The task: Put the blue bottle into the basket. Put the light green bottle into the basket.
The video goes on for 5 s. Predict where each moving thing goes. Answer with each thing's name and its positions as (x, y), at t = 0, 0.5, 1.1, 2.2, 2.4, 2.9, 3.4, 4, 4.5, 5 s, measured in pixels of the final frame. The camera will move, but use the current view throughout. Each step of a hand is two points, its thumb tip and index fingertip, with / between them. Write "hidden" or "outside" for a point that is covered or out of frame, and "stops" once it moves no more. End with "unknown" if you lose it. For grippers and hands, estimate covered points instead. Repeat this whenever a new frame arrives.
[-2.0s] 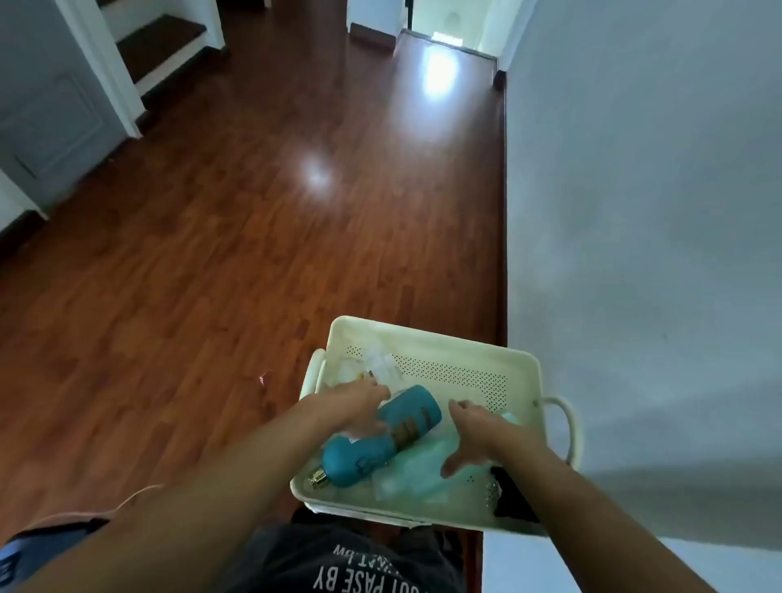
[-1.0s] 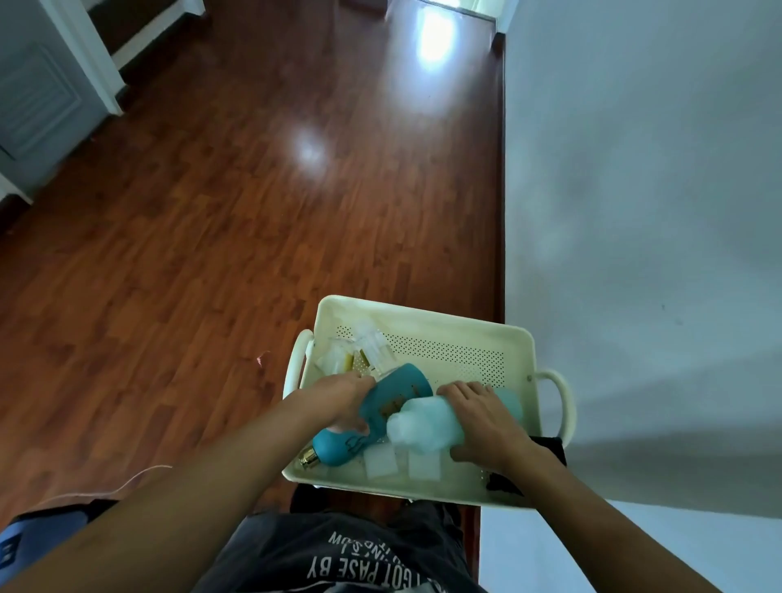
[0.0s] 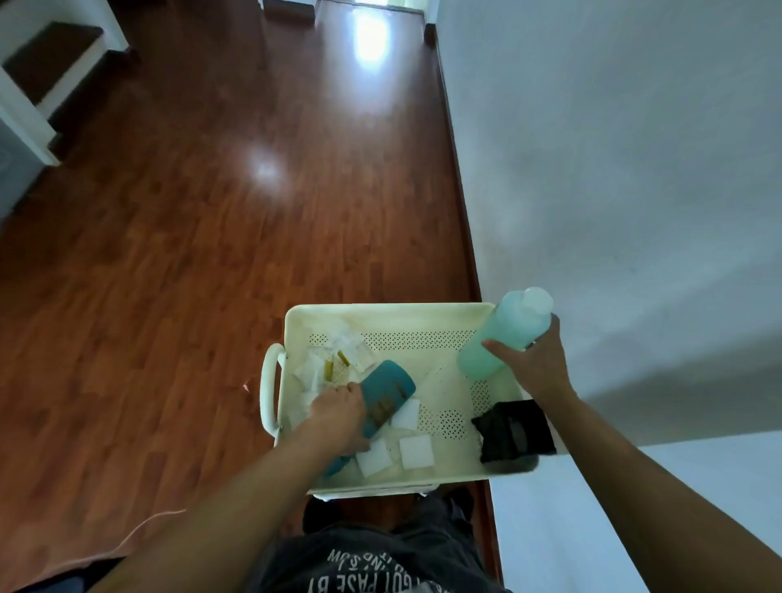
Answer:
blue bottle with gold cap: (373, 406) (376, 407) (414, 373) (433, 357) (436, 358) (438, 346) (441, 337) stops
left hand: (370, 437)/(351, 383) (383, 430)/(360, 386) (419, 371)/(407, 345) (456, 355)/(453, 317) (460, 354)/(458, 315) (468, 353)/(465, 299) (434, 346)/(437, 281) (323, 354)/(322, 328) (334, 369)/(321, 344) (331, 376)/(312, 348)
right hand: (483, 344)/(530, 315) (489, 340)/(531, 309) (489, 341)/(532, 311) (492, 343)/(535, 311) (492, 346)/(537, 313) (495, 350)/(536, 315) (513, 324)/(549, 282) (427, 377)/(428, 364) (371, 370)/(376, 348) (350, 364)/(362, 348)

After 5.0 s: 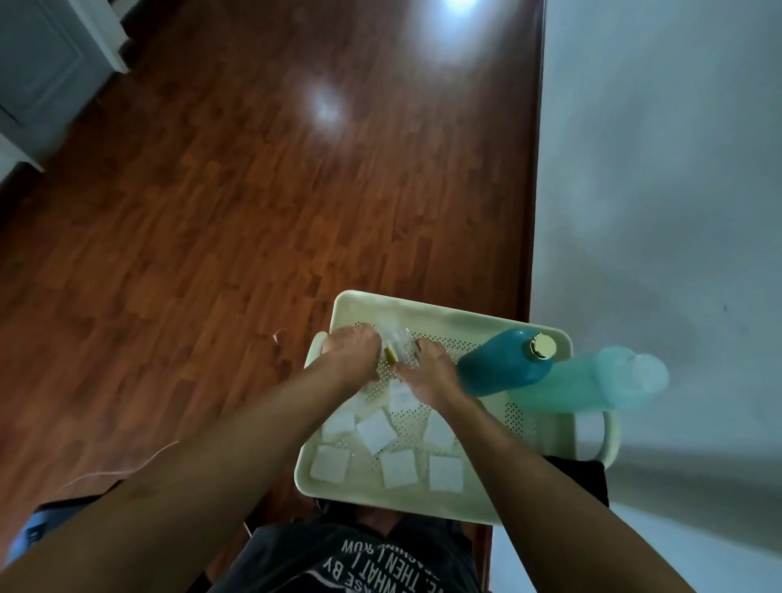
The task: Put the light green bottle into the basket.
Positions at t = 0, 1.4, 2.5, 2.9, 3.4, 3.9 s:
small white bottle: (398, 345) (433, 421) (427, 426) stops
left hand: (373, 376)/(357, 340) (372, 392)/(363, 348) (382, 398)/(399, 362) (411, 375)/(411, 346) (519, 387)/(520, 316) (542, 383)/(539, 339)
right hand: (394, 365)/(408, 349) (411, 441)/(431, 405) (432, 447)/(439, 407) (468, 425)/(463, 413) (605, 432)/(611, 434) (594, 413)/(656, 355)

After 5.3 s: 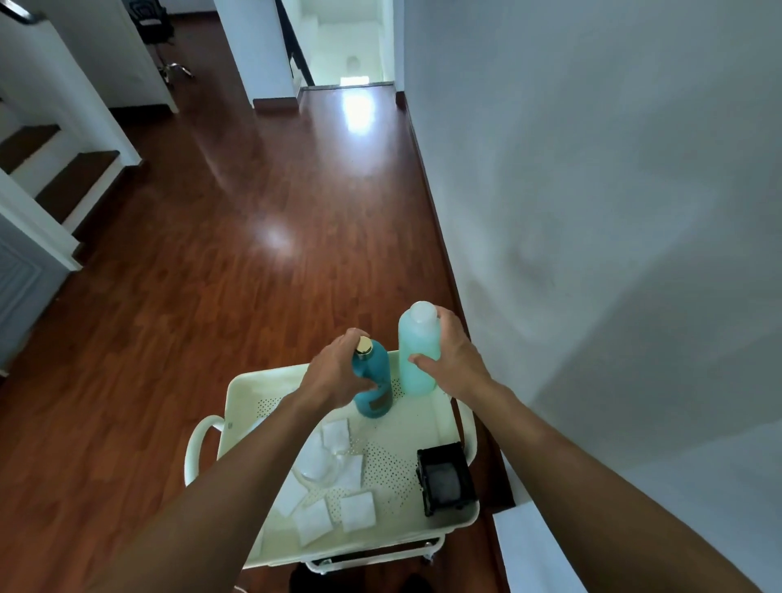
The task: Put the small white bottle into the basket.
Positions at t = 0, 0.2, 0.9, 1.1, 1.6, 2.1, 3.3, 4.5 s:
small white bottle: (314, 463) (314, 463) (314, 463) (314, 463) (314, 463) (315, 462) (336, 390) (345, 377)
small white bottle: (271, 441) (271, 441) (271, 441) (271, 441) (271, 441) (270, 435) (272, 431) (292, 375)
left hand: (377, 387)/(368, 344) (379, 376)/(376, 332) (359, 389)/(342, 337) (343, 371)/(331, 335) (284, 404)/(271, 397) (267, 446)/(272, 416) (267, 446)/(270, 411) (299, 379)/(287, 357)
right hand: (410, 357)/(431, 309) (413, 355)/(434, 307) (405, 375)/(423, 335) (429, 375)/(440, 366) (335, 444)/(340, 432) (310, 474)/(302, 442) (335, 377)/(327, 373) (346, 449)/(345, 431)

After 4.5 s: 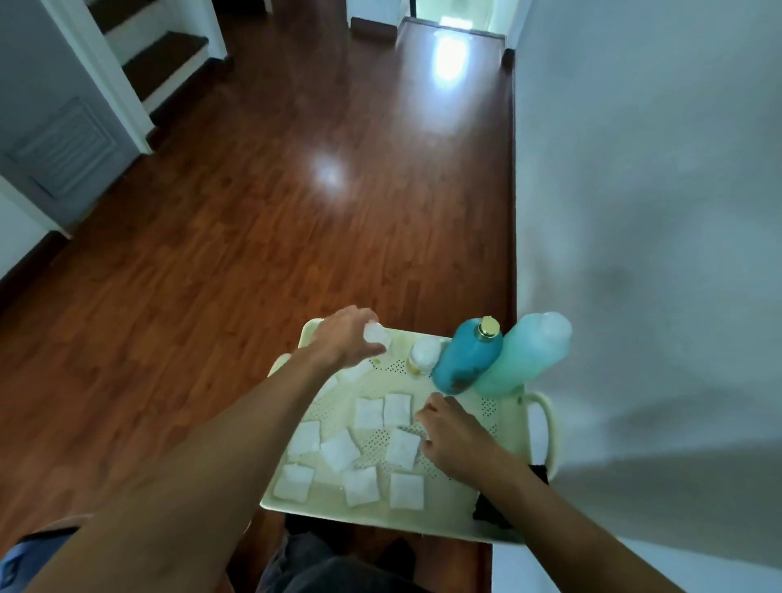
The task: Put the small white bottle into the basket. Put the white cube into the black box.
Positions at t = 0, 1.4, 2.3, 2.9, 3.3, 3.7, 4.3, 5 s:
small white bottle: (375, 337) (395, 352) stops
white square pad: (402, 449) (403, 449) (431, 417) (518, 453) (534, 496) (517, 497) (514, 500) hidden
white square pad: (369, 413) (371, 416) (382, 411) (442, 446) (464, 467) (462, 465) (481, 472) (518, 487)
left hand: (387, 346)/(376, 318) (369, 398)/(365, 391) (368, 393)/(365, 401) (424, 448)/(423, 452) (445, 469)/(445, 476) (443, 468)/(445, 476) (462, 473)/(459, 477) (495, 487)/(493, 494)
right hand: (420, 433)/(419, 413) (409, 426)/(417, 420) (447, 402)/(451, 412) (543, 457)/(541, 469) (559, 501)/(564, 518) (535, 499)/(535, 512) (556, 518)/(544, 511) (542, 493)/(543, 504)

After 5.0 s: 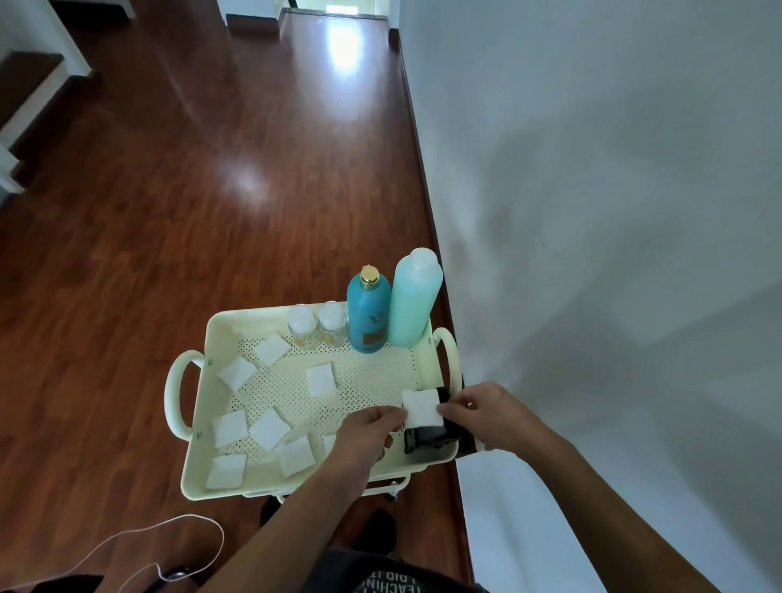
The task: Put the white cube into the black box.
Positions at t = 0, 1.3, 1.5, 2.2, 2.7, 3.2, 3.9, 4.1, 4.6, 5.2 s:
white square pad: (423, 408) (429, 422) (430, 423) (430, 422) (430, 421) (430, 421) (430, 421) (430, 421) hidden hidden
white square pad: (332, 445) (332, 445) (332, 445) (332, 445) (338, 446) (325, 403) (421, 380) (446, 394) (428, 420) (428, 418)
white square pad: (296, 456) (296, 456) (296, 456) (296, 456) (299, 462) (298, 432) (339, 402) (358, 401) (364, 405) (380, 405)
left hand: (403, 414)/(403, 421) (304, 423)/(305, 430) (299, 425)/(301, 430) (291, 433)/(288, 429) (284, 436)/(286, 442) (285, 413)/(283, 416) (322, 397)/(322, 406) (341, 396)/(341, 406) (349, 400)/(348, 407) (364, 397)/(363, 404)
right hand: (438, 404)/(444, 415) (449, 410)/(453, 415) (462, 429)/(451, 427) (350, 424)/(359, 428) (350, 440)/(362, 445) (339, 394)/(346, 398) (440, 375)/(443, 382) (465, 385)/(468, 392) (439, 404)/(441, 415) (437, 404)/(438, 409)

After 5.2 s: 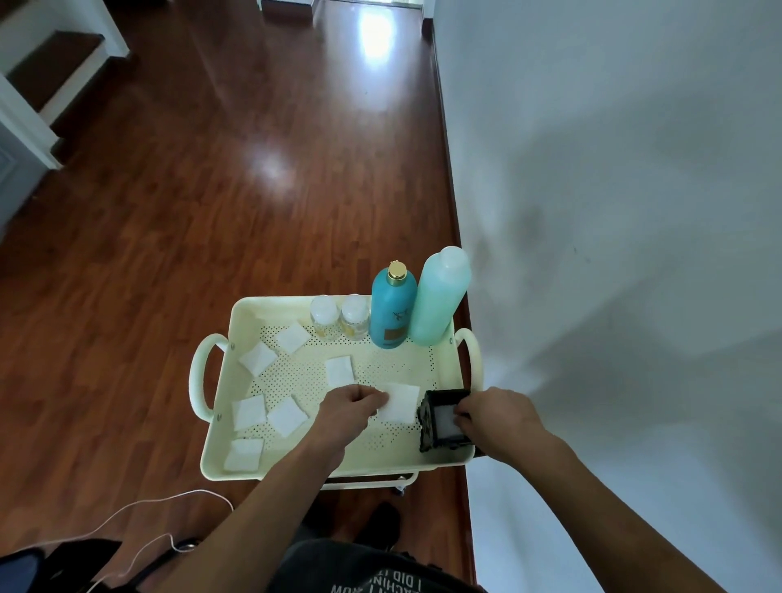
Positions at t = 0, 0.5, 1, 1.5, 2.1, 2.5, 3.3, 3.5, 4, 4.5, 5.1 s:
white square pad: (400, 403) (430, 403) (459, 409) (445, 421) (446, 419) (453, 420) stops
white square pad: (340, 372) (340, 372) (340, 372) (340, 372) (340, 372) (340, 372) (337, 371) (339, 372) (337, 362) (366, 354) (483, 372)
white square pad: (287, 417) (287, 417) (287, 417) (287, 417) (287, 417) (287, 417) (292, 419) (294, 421) (310, 409) (340, 405) (436, 406)
left hand: (384, 394)/(383, 401) (412, 396)/(411, 404) (433, 399)/(427, 411) (400, 395)/(394, 406) (393, 396)/(388, 405) (355, 399)/(349, 408) (275, 401)/(270, 401) (274, 404)/(274, 405) (297, 398)/(293, 402) (324, 398)/(321, 406) (414, 401)/(408, 410)
right hand: (458, 407)/(458, 411) (457, 400)/(457, 400) (471, 408)/(477, 418) (457, 410)/(460, 419) (462, 410)/(463, 421) (430, 378)/(435, 380) (344, 374)/(356, 380) (345, 368)/(357, 375) (350, 362)/(350, 367) (381, 348)/(383, 357) (504, 376)/(502, 386)

